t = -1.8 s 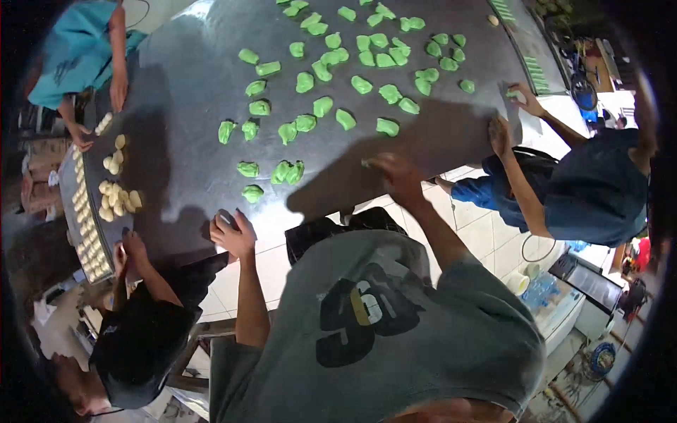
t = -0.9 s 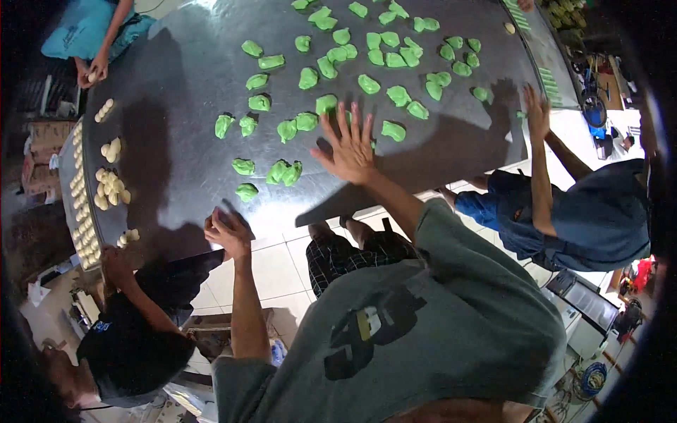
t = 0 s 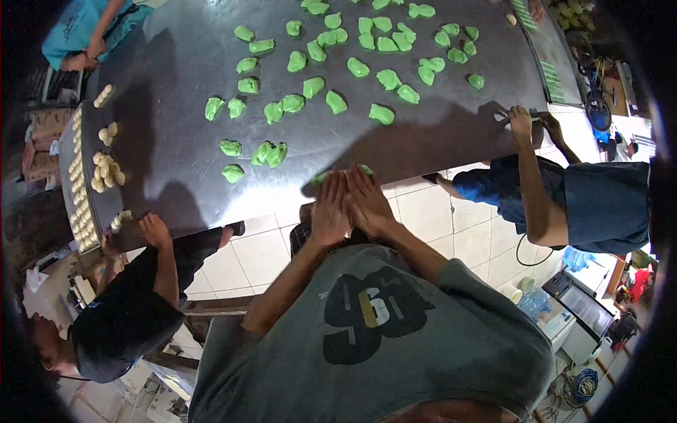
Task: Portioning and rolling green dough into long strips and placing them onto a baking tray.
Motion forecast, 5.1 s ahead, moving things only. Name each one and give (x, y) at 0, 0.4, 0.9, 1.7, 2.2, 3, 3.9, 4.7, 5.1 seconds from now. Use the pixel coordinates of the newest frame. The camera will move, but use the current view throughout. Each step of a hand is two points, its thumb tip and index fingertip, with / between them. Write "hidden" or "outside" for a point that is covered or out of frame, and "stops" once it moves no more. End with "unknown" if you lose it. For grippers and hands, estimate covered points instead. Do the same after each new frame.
green dough piece: (341, 174) (338, 171) (340, 165) (453, 126) (447, 133) stops
green dough piece: (382, 113) (382, 113) (382, 113) (382, 113) (374, 112) (377, 149) (353, 167) (350, 166) (442, 114)
left hand: (349, 197)/(342, 172) (327, 190)/(309, 168) (308, 188)/(299, 174) (417, 138)/(423, 126) (354, 198)/(364, 184) (359, 197)/(362, 184) (331, 182)/(336, 161) (318, 180)/(315, 166) (417, 122)/(418, 112)
right hand: (348, 196)/(349, 168) (359, 182)/(369, 153) (374, 172)/(378, 153) (475, 126)/(477, 121) (371, 123)/(372, 106) (363, 162)/(372, 136) (376, 169)/(373, 154) (381, 174)/(383, 160) (469, 120)/(472, 117)

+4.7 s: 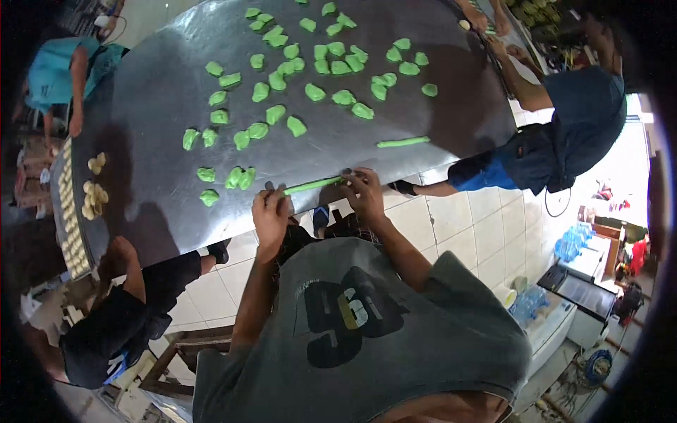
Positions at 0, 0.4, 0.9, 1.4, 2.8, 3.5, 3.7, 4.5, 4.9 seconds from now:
green dough piece: (314, 185) (395, 125) (417, 128) hidden hidden hidden hidden hidden hidden
green dough piece: (363, 110) (363, 110) (362, 113) (346, 162) (316, 154) (314, 172) (313, 177) (402, 134) (406, 132)
left hand: (286, 201)/(282, 188) (370, 136)/(370, 126) (322, 203)/(326, 188) (318, 210)/(315, 197) (299, 142)/(278, 125) (307, 152)/(295, 133) (300, 191)/(295, 170) (374, 156)/(375, 144) (308, 205)/(309, 190)
right hand: (345, 190)/(346, 176) (424, 127)/(427, 124) (360, 117)/(367, 105) (332, 172)/(338, 144) (326, 137)/(335, 114) (315, 152)/(321, 130) (328, 182)/(331, 161) (422, 127)/(426, 118) (284, 135)/(288, 122)

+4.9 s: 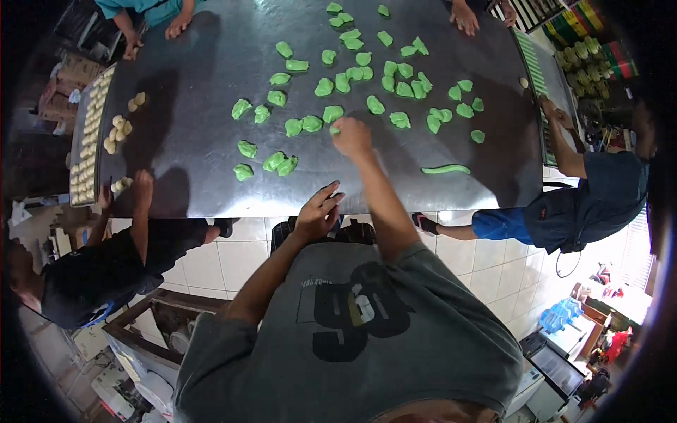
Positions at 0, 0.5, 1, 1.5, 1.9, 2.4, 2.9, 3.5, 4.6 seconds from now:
green dough piece: (335, 129) (348, 163) (362, 200) (350, 187) (360, 153) (355, 186) (448, 184) stops
green dough piece: (400, 119) (400, 119) (400, 119) (400, 119) (400, 119) (400, 119) (400, 119) (384, 141) (367, 150)
left hand: (335, 209)/(342, 196) (337, 209)/(340, 196) (345, 201)/(349, 183) (353, 208)/(357, 189) (353, 141)/(344, 116) (328, 186)/(324, 181) (422, 190)/(425, 178) (340, 203)/(345, 192) (329, 192)/(330, 184)
right hand: (332, 136)/(339, 124) (354, 150)/(369, 124) (358, 222)/(364, 199) (368, 208)/(373, 188) (370, 145)/(384, 124) (374, 200)/(378, 190) (464, 186)/(471, 180) (385, 138)/(386, 126) (345, 125)/(367, 102)

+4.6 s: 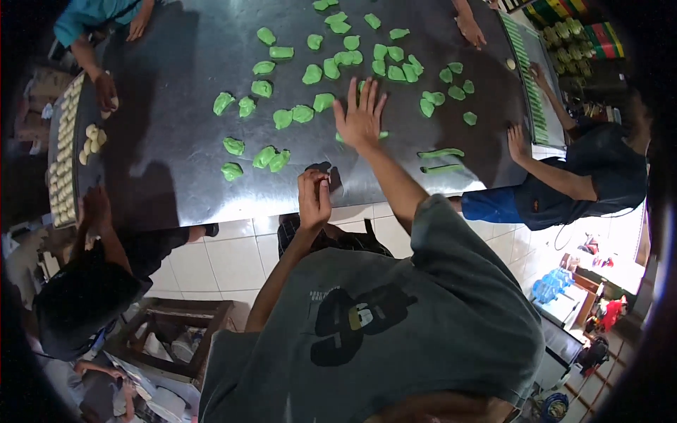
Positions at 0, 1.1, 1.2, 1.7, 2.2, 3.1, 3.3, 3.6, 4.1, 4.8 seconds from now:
green dough piece: (362, 136) (348, 139) (347, 139) (348, 173) (444, 138) (437, 138) stops
green dough piece: (279, 161) (279, 161) (279, 161) (279, 161) (279, 161) (272, 159) (318, 168) (373, 178) (371, 168) (365, 178)
green dough piece: (263, 157) (263, 157) (263, 157) (263, 157) (263, 157) (263, 157) (270, 154) (268, 171) stops
left hand: (325, 183)/(325, 174) (342, 130)/(323, 108) (338, 114)/(320, 92) (316, 183)/(316, 171) (412, 137)/(412, 128) (255, 185)/(243, 174) (266, 165)/(265, 151) (272, 180)/(266, 171) (275, 189)/(266, 175) (345, 181)/(356, 168)
right hand: (336, 111)/(358, 86) (356, 132)/(378, 115) (356, 113)/(377, 95) (375, 177)/(378, 166) (456, 139)/(460, 134) (276, 164)/(269, 142) (324, 167)/(319, 154) (362, 201)/(375, 177) (344, 182)/(369, 158) (372, 194)/(373, 178)

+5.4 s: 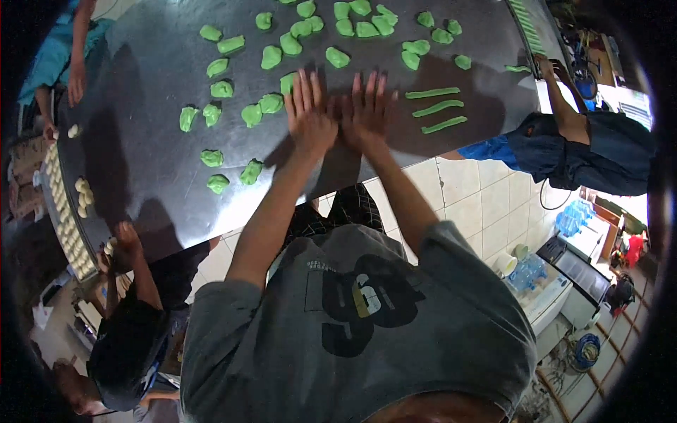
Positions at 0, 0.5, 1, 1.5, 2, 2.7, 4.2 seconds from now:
green dough piece: (351, 153) (344, 153) (427, 85) (432, 78) stops
green dough piece: (251, 171) (251, 171) (251, 171) (251, 171) (254, 185) hidden (325, 138)
left hand: (335, 106)/(318, 80) (310, 170)/(302, 154) (384, 94)/(382, 89) (338, 142)/(333, 136) (298, 193)/(290, 189) (303, 195)/(294, 202) (325, 145)/(304, 118)
right hand: (345, 105)/(360, 81) (374, 169)/(377, 153) (448, 88)/(449, 84) (408, 95)/(410, 86) (267, 177)/(256, 175) (358, 69)/(381, 50) (339, 131)/(348, 104)

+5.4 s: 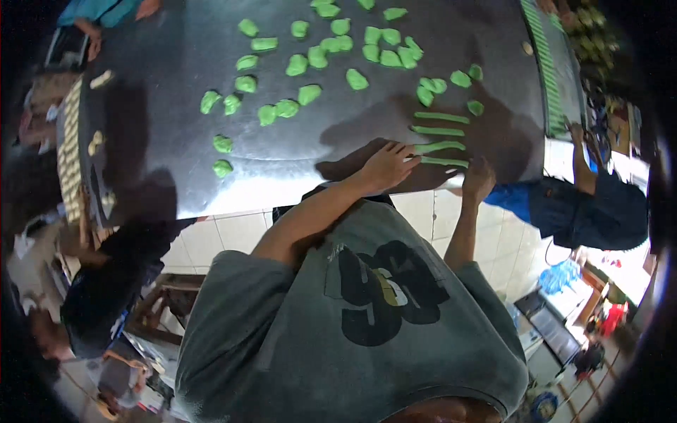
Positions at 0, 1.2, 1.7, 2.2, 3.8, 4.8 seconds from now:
green dough piece: (357, 79) hidden (359, 114) (349, 132) (416, 170) (416, 170)
left hand: (404, 167)/(412, 156) (296, 188)/(290, 170) (303, 176)/(297, 158) (344, 109)/(335, 83) (293, 172)/(286, 156) (261, 193)/(249, 175)
right hand: (464, 156)/(469, 150) (343, 105)/(363, 82) (342, 95)/(364, 72) (360, 115)/(374, 92) (396, 171)/(396, 158) (346, 146)/(359, 120)

